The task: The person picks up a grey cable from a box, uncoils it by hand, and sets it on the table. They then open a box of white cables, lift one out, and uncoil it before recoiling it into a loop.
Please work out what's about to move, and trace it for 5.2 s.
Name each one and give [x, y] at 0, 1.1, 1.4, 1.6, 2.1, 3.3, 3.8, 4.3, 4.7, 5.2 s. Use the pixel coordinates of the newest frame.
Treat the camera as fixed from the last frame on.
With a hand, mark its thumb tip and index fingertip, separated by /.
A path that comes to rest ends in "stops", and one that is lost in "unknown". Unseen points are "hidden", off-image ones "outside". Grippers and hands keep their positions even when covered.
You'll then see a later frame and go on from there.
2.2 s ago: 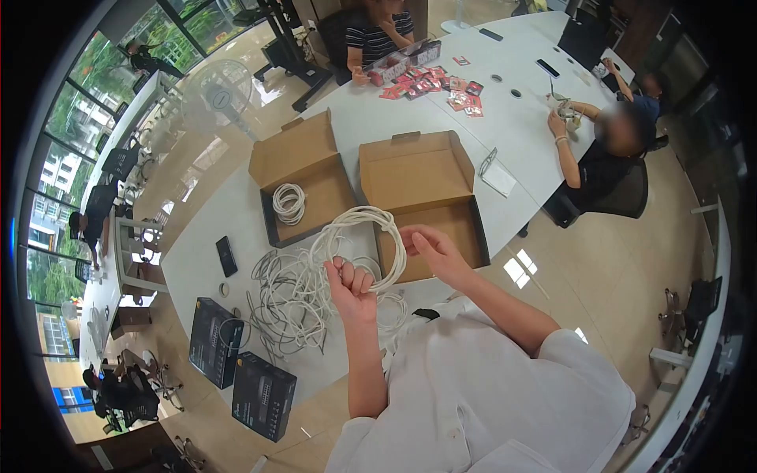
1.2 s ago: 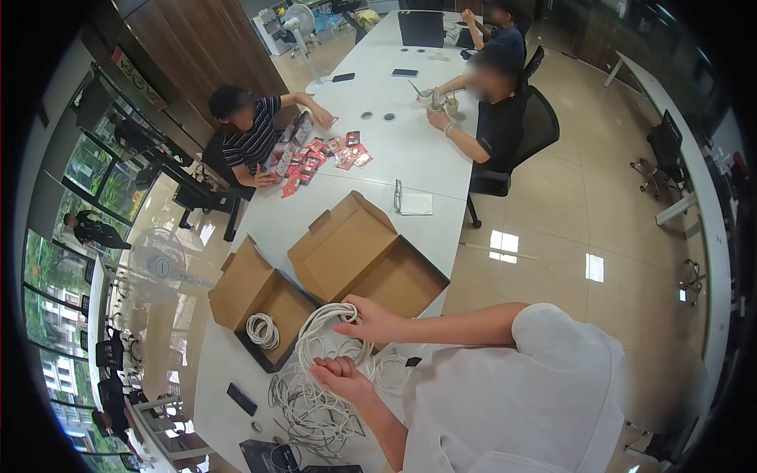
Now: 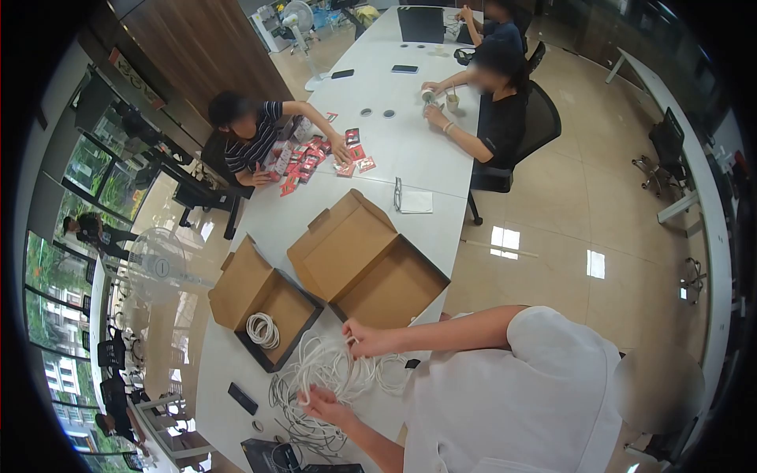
long white cable: [325, 369] [314, 400] [321, 413] [334, 411] [335, 385] [316, 415] [320, 407] [344, 406] [327, 413] [330, 415]
left hand: [303, 392]/[314, 394] [279, 425]/[294, 430] [294, 427]/[301, 426] [313, 413]/[308, 416] [308, 405]/[320, 404] [290, 429]/[303, 429] [295, 415]/[305, 412] [319, 409]/[331, 407] [308, 426]/[318, 421] [328, 422]/[329, 414]
right hand: [351, 352]/[345, 335] [342, 365]/[370, 374] [354, 376]/[387, 373] [368, 393]/[396, 381] [349, 355]/[355, 369] [335, 388]/[330, 389] [333, 397]/[328, 400] [327, 409]/[332, 413] [330, 393]/[336, 395] [316, 382]/[314, 380]

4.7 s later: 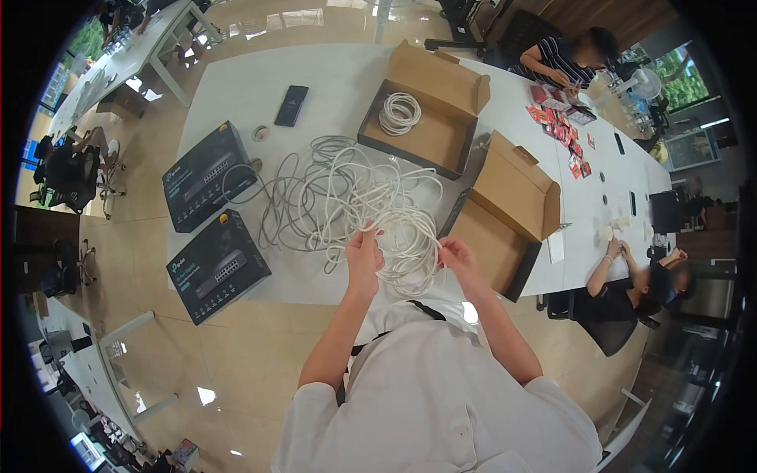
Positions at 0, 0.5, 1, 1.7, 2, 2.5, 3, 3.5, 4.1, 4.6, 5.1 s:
long white cable: [407, 246] [411, 255] [405, 249] [415, 250] [394, 235] [353, 252] [377, 250] [415, 247] [420, 245] [382, 216] [406, 187]
left hand: [371, 224]/[382, 235] [397, 252]/[404, 248] [408, 248]/[410, 246] [415, 258]/[417, 253] [329, 235]/[340, 234] [226, 246]/[236, 238] [318, 237]/[316, 227] [397, 263]/[393, 242] [252, 241]/[250, 231] [212, 221]/[209, 214] [389, 154]/[392, 149]
right hand: [442, 244]/[437, 250] [469, 231]/[463, 224] [417, 280]/[420, 239] [452, 250]/[446, 241] [539, 226]/[529, 229] [627, 257]/[622, 255] [524, 204]/[511, 202] [420, 268]/[418, 237] [542, 221]/[534, 213] [498, 208]/[496, 184] [447, 246]/[445, 231]

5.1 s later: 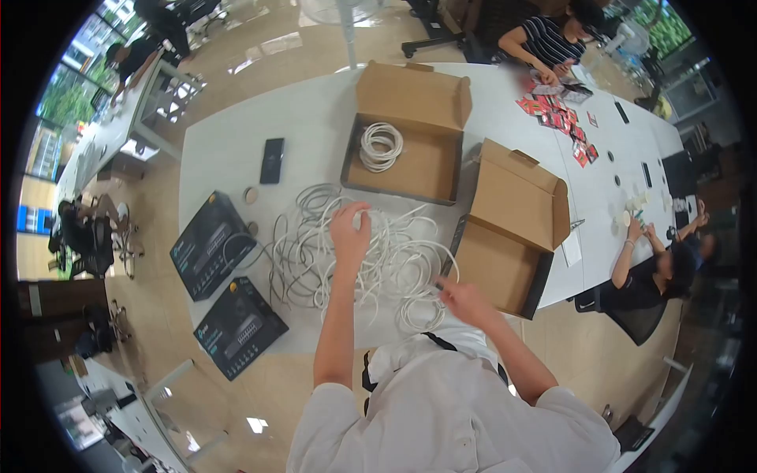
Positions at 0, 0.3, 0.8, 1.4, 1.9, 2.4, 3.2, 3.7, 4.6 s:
long white cable: [384, 254] [420, 248] [455, 266] [446, 276] hidden hidden hidden hidden hidden
coiled white cable: [381, 147] [381, 147] [372, 149] [454, 293] [474, 305] [487, 300] [522, 304] [526, 310] [531, 294]
left hand: [365, 215]/[367, 209] [391, 171]/[391, 150] [380, 159]/[380, 151] [461, 295]/[463, 294] [479, 302]/[496, 311] [493, 319]/[487, 303] [543, 313]/[547, 306] [542, 325]/[545, 313] [545, 316]/[547, 296]
right hand: [442, 297]/[439, 279] [437, 308]/[432, 294] [469, 298]/[470, 290] [517, 294]/[516, 288] [508, 306]/[499, 303] [522, 307]/[521, 292] [549, 313]/[546, 312] [564, 316]/[564, 328] [558, 304]/[558, 285]

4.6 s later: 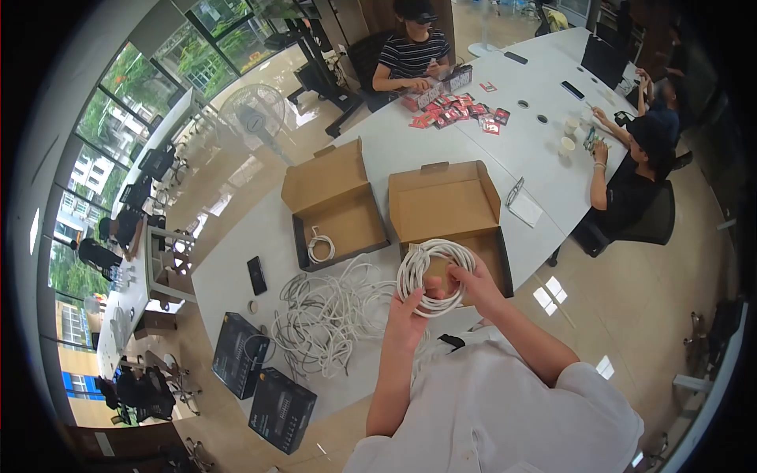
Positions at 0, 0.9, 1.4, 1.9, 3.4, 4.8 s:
coiled white cable: [435, 277] [459, 293] [442, 288] [429, 288] [437, 282] [428, 287]
left hand: [417, 288]/[419, 272] [445, 290]/[444, 277] [426, 290]/[430, 276] [425, 293]/[429, 283] [400, 281]/[410, 275] [387, 285]/[401, 286]
right hand: [450, 271]/[446, 256] [469, 276]/[471, 257] [459, 258]/[455, 255] [446, 264]/[444, 259] [479, 255]/[470, 250] [449, 259]/[442, 269]

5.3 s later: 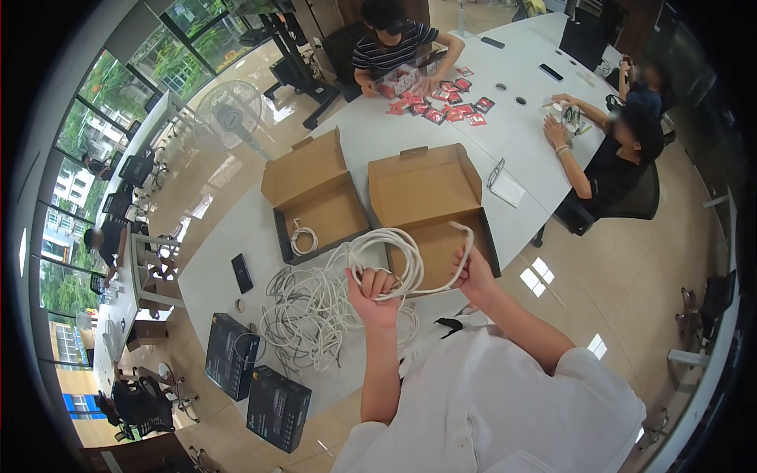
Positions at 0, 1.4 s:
coiled white cable: [387, 264] [409, 257]
left hand: [348, 269]/[358, 272] [377, 253]/[399, 244]
right hand: [465, 243]/[463, 257] [449, 273]/[453, 269]

